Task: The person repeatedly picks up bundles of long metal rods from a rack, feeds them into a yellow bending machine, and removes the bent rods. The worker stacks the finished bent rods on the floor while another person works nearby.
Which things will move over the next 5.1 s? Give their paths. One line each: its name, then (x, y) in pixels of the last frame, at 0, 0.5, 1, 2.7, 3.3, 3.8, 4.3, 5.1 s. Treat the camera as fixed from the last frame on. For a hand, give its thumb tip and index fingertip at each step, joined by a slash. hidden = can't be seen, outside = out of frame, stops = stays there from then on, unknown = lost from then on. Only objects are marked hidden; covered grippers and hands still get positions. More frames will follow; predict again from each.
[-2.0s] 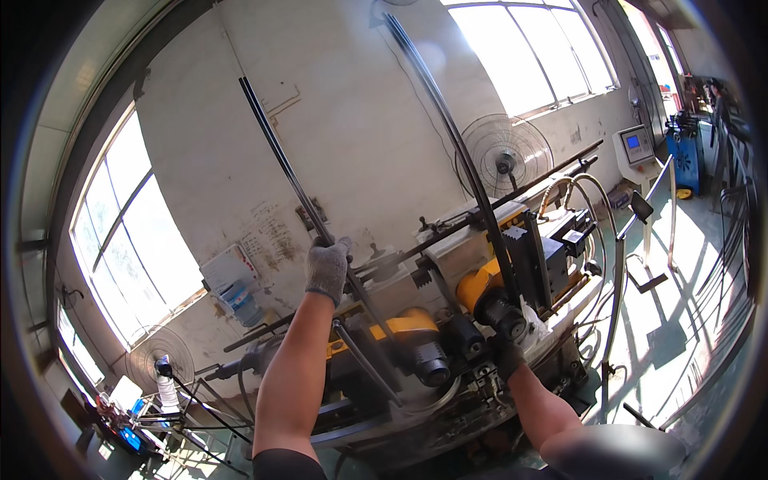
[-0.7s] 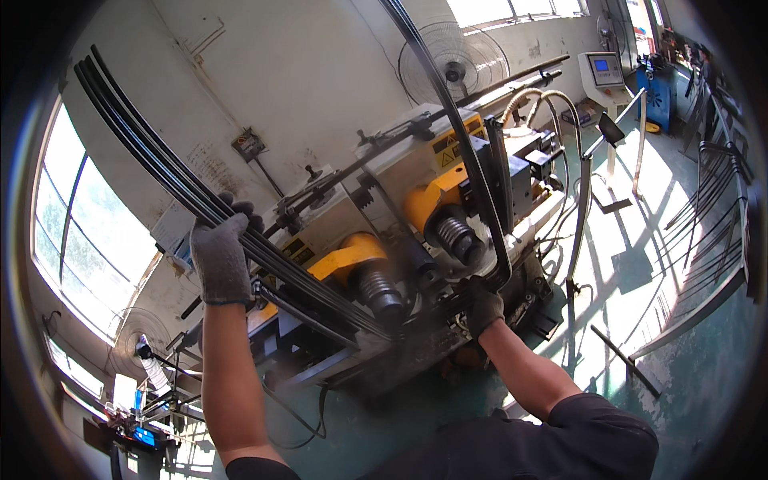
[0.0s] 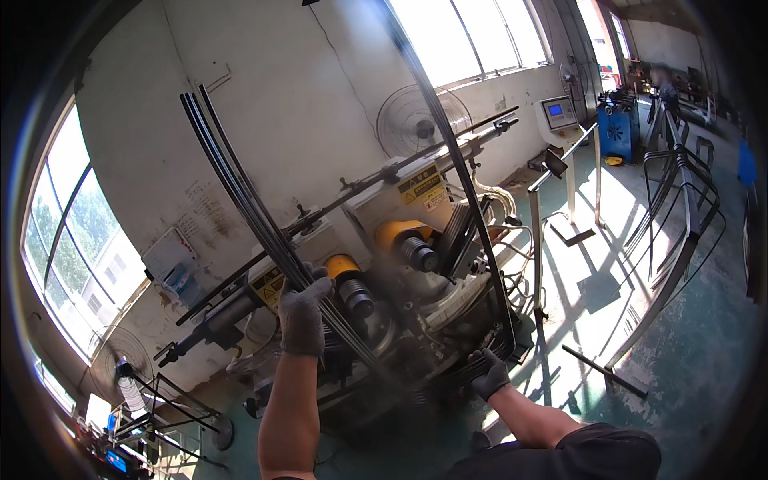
bundle of U-bent metal rods: (456, 382) (523, 392) (671, 333) hidden hidden hidden hidden hidden
left hand: (320, 281)/(312, 270) (390, 302)/(382, 295) (508, 352)/(511, 348) outside unknown
right hand: (485, 353)/(481, 353) (549, 359)/(547, 360) (681, 289)/(678, 291) (477, 445)/(472, 437) outside unknown

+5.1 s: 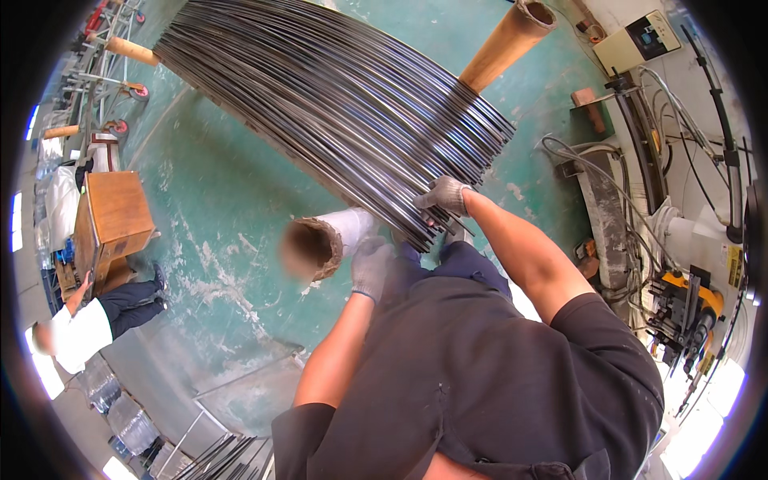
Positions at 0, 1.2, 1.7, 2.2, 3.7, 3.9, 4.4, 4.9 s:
bundle of long metal rods: (336, 142) (438, 227) (569, 238) (629, 252) (645, 275) (645, 277) (646, 276) (647, 289)
left hand: (388, 248)/(388, 242) (474, 189)/(476, 197) (673, 239)/(671, 237) (707, 197)/(707, 195) (691, 201)/(691, 207) (694, 210)/(693, 216) (699, 254)/(695, 255) (680, 148)/(678, 160)
right hand: (416, 203)/(421, 206) (572, 335)/(573, 341) (621, 340)/(623, 334) (656, 353)/(655, 348) (668, 353)/(667, 346) (663, 354)/(660, 348) (661, 338)/(658, 333) (599, 332)/(597, 333)

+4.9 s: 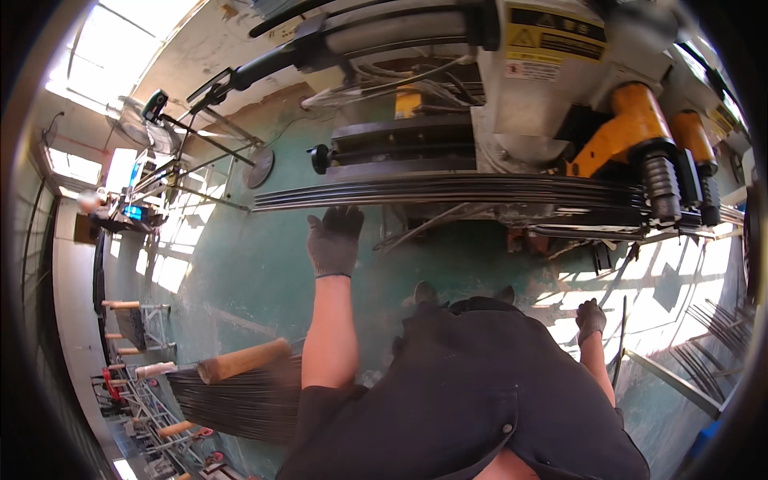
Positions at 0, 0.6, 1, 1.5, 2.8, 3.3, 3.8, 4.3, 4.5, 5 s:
bundle of long metal rods: (576, 192) (502, 192) (563, 192) (613, 196) (613, 196) (613, 196) (613, 196) (613, 196) (613, 196) (627, 202)
left hand: (306, 218)/(335, 202) (247, 194)/(270, 185) (248, 197)/(268, 190) (296, 239)/(318, 237) (441, 282)/(435, 286) (457, 284)/(447, 284) (459, 275)/(452, 269) (457, 285)/(452, 280) (458, 287)/(453, 283) (503, 279)/(504, 274)
right hand: (579, 308)/(579, 310) (536, 318)/(532, 320) (530, 306)/(525, 312) (543, 302)/(538, 307) (560, 321)/(562, 322) (547, 326)/(547, 327) (558, 325)/(560, 325) (548, 316)/(549, 318) (558, 312)/(559, 314) (665, 232)/(662, 223)

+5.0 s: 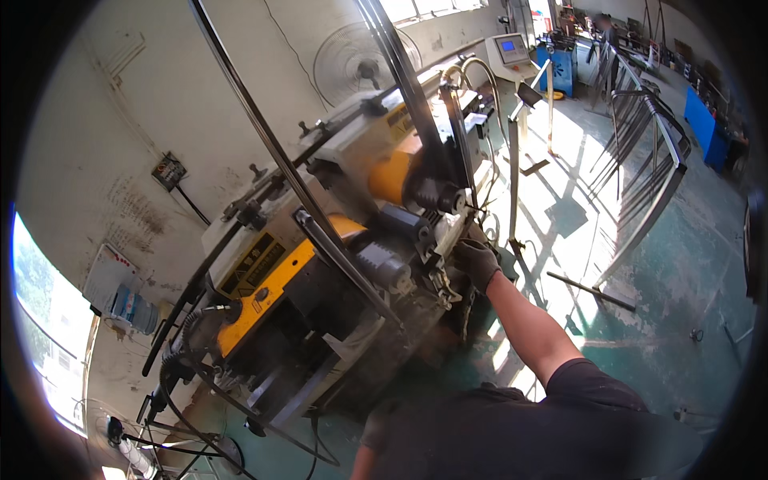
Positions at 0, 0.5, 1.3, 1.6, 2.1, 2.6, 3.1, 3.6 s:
bundle of long metal rods: (426, 264) (412, 266) (407, 266) (402, 277) (405, 268) (407, 272) (422, 274) (534, 307)
left hand: (397, 411)/(397, 406) (238, 268)/(244, 258) (214, 96)/(210, 115) (229, 114)/(217, 120) (227, 114)/(214, 120) (226, 126)/(223, 134) (223, 135)/(220, 138) (309, 257)/(307, 233)
right hand: (459, 246)/(454, 243) (426, 225)/(417, 218) (418, 221)/(410, 218) (418, 226)/(411, 224) (418, 223)/(413, 222) (417, 221)/(410, 224) (435, 234)/(428, 230) (541, 260)/(536, 258)

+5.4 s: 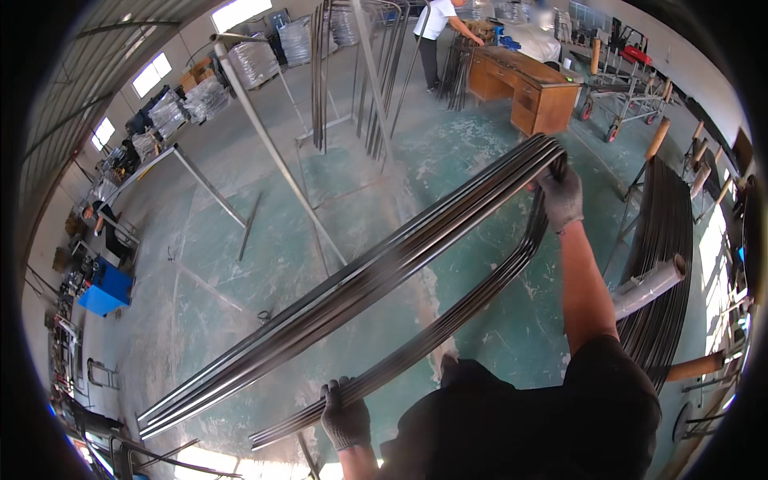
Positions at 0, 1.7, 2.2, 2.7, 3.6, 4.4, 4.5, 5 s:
bundle of long metal rods: (536, 222) (465, 41) (403, 36) (334, 41) hidden hidden hidden hidden
left hand: (333, 391)/(333, 392) (414, 76)/(425, 73) (394, 100)/(402, 101) (408, 139)/(413, 141) (536, 248)/(535, 254) (688, 272)/(687, 271) stops

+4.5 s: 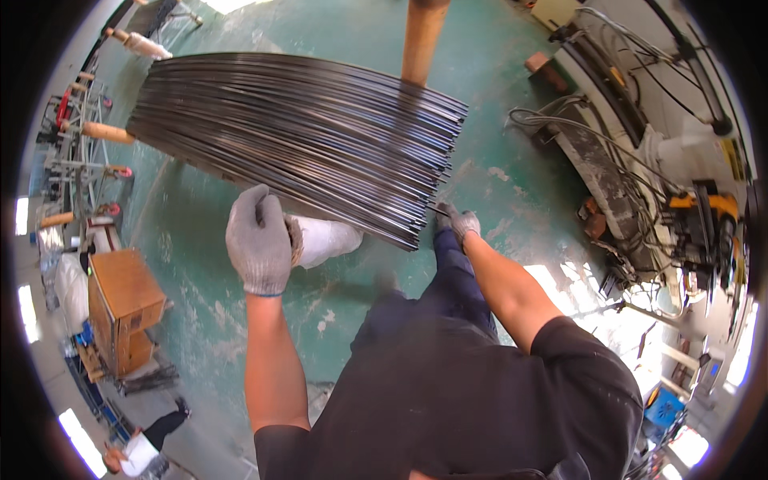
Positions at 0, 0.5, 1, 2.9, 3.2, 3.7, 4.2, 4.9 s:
bundle of long metal rods: hidden hidden (317, 126) (420, 163) (509, 197) (654, 203) (695, 208) (706, 228)
left hand: (269, 200)/(266, 195) (263, 190)/(263, 192) (261, 194)/(262, 195) (397, 142)/(400, 136) (451, 139)/(455, 142) (641, 109)/(641, 113) (666, 80)/(668, 85) (667, 104)/(667, 112)
right hand: (444, 210)/(460, 214) (414, 141)/(428, 112) (406, 163)/(414, 144) (599, 295)/(608, 298) (613, 287)/(616, 292) (660, 267)/(660, 261) (697, 280)/(694, 277) (715, 269)/(713, 264)

